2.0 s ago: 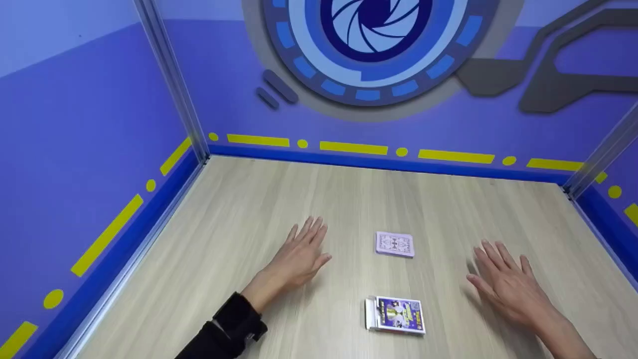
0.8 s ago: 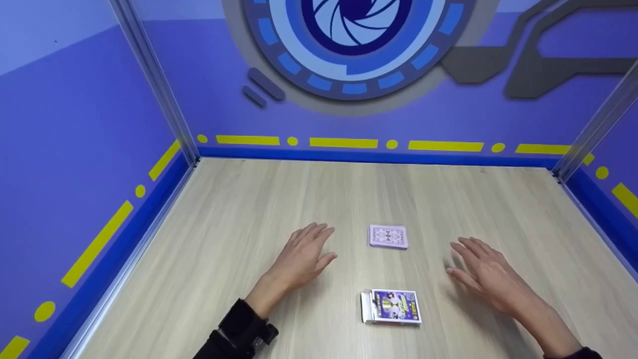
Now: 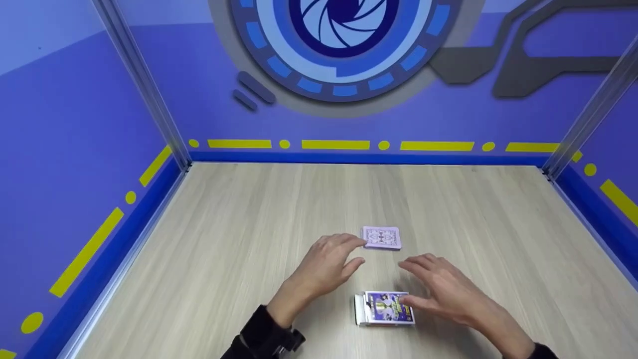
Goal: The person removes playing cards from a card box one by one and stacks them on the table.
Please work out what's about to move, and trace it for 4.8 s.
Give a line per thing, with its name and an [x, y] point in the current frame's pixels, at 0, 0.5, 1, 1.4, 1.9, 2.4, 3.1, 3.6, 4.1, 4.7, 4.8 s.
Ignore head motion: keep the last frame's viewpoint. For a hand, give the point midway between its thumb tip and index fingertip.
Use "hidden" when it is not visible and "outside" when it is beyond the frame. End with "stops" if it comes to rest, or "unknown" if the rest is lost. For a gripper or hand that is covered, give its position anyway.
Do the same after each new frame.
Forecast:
purple card box: [387, 308] [378, 308] [375, 308] [377, 303] [405, 271] [429, 248] [449, 224] [445, 224] [434, 225] stops
left hand: [367, 255] [383, 252] [390, 249] [391, 248] [397, 243] [414, 231] [436, 217] [430, 218] [421, 220] stops
right hand: [401, 283] [375, 305] [374, 309] [380, 307] [404, 275] [425, 252] [445, 227] [442, 226] [433, 227] stops

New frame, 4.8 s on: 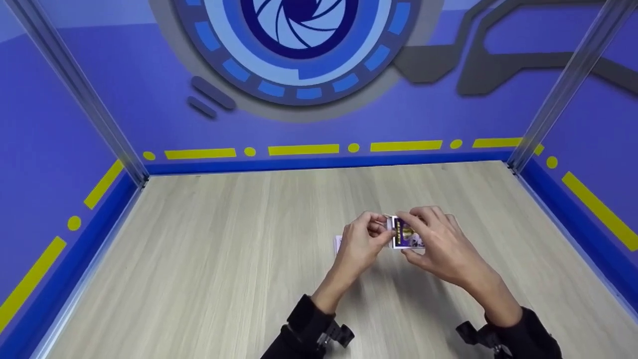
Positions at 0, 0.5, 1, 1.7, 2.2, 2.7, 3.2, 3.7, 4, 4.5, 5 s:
purple card box: [406, 232] [411, 230] [416, 226] [423, 224] [425, 222] [431, 218] stops
purple-backed playing card: hidden [413, 228] [442, 224] [446, 221] [432, 209] [409, 225] [394, 238] stops
left hand: [392, 231] [390, 227] [382, 219] [390, 231] [380, 223] [362, 234] [360, 249] [359, 250] [359, 248] [359, 247] [367, 214]
right hand: [404, 236] [407, 234] [414, 229] [419, 226] [423, 225] [429, 222] stops

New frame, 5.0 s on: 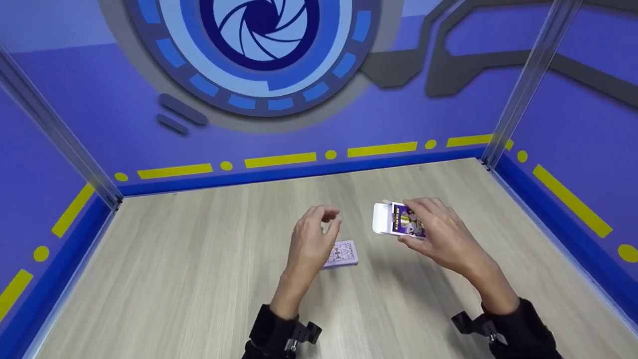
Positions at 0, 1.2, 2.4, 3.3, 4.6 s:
purple card box: [403, 220] [387, 235] [396, 227] [396, 228] [404, 218]
purple-backed playing card: hidden hidden [354, 229] [348, 232] [345, 249]
left hand: [343, 221] [370, 236] [350, 223] [363, 235] [344, 252]
right hand: [405, 225] [385, 240] [393, 231] [394, 232] [405, 223]

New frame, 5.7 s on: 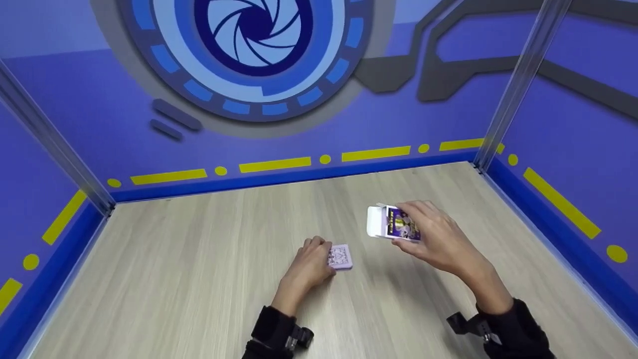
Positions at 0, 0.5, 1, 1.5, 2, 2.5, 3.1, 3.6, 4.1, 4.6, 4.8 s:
purple card box: [398, 223] [398, 223] [398, 223] [387, 232] [379, 240] [377, 240] [379, 241] [384, 239] [395, 233] stops
purple-backed playing card: [338, 255] [339, 255] [313, 257] stops
left hand: [336, 260] [335, 258] [337, 232] [365, 234] [362, 237] [361, 237] [363, 239] [361, 235] [357, 232] [367, 245] [367, 242]
right hand: [398, 228] [399, 228] [400, 226] [387, 236] [377, 244] [376, 244] [377, 246] [381, 244] [390, 238] stops

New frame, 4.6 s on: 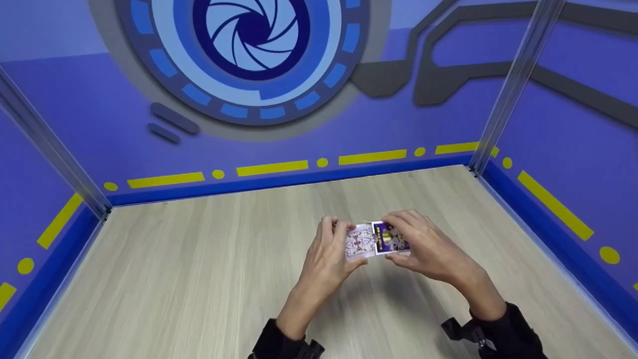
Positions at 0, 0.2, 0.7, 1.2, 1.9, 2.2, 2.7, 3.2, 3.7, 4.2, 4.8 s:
purple card box: [390, 237] [393, 236] [402, 228] [423, 219] [432, 215] [433, 214] [433, 214] [433, 215] [436, 213] [432, 217] [406, 234]
purple-backed playing card: [359, 241] [363, 241] [353, 234] [338, 237] [341, 252] [341, 258] [342, 260] [344, 260] [328, 260] stops
left hand: [364, 247] [365, 244] [352, 237] [340, 241] [335, 255] [335, 261] [334, 263] [335, 264] [335, 256] [357, 235] [387, 245]
right hand: [387, 242] [389, 240] [404, 231] [423, 224] [431, 221] [433, 220] [432, 221] [432, 220] [434, 219] [429, 223] [409, 237]

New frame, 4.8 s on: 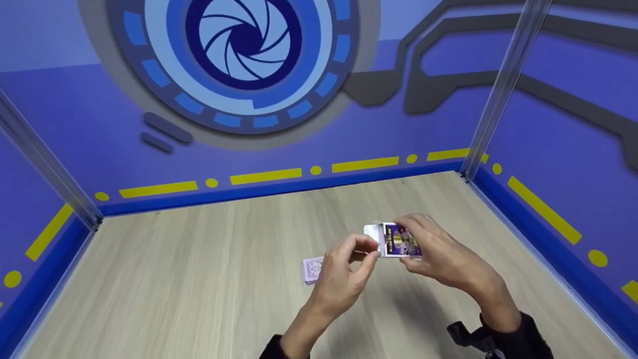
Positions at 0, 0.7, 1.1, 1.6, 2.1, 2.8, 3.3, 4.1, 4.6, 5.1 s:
purple card box: [399, 240] [391, 253] [389, 255] [390, 252] [397, 247] [407, 236] [408, 235] [419, 228] stops
purple-backed playing card: hidden hidden hidden [366, 253] [363, 248] [335, 230] [332, 232] [319, 228] [317, 234] [327, 248]
left hand: [379, 252] [373, 251] [373, 253] [367, 249] [357, 241] [327, 231] [333, 240] [323, 234] [320, 238] [327, 251]
right hand: [401, 243] [391, 257] [389, 259] [391, 256] [395, 251] [407, 240] [409, 240] [419, 233] stops

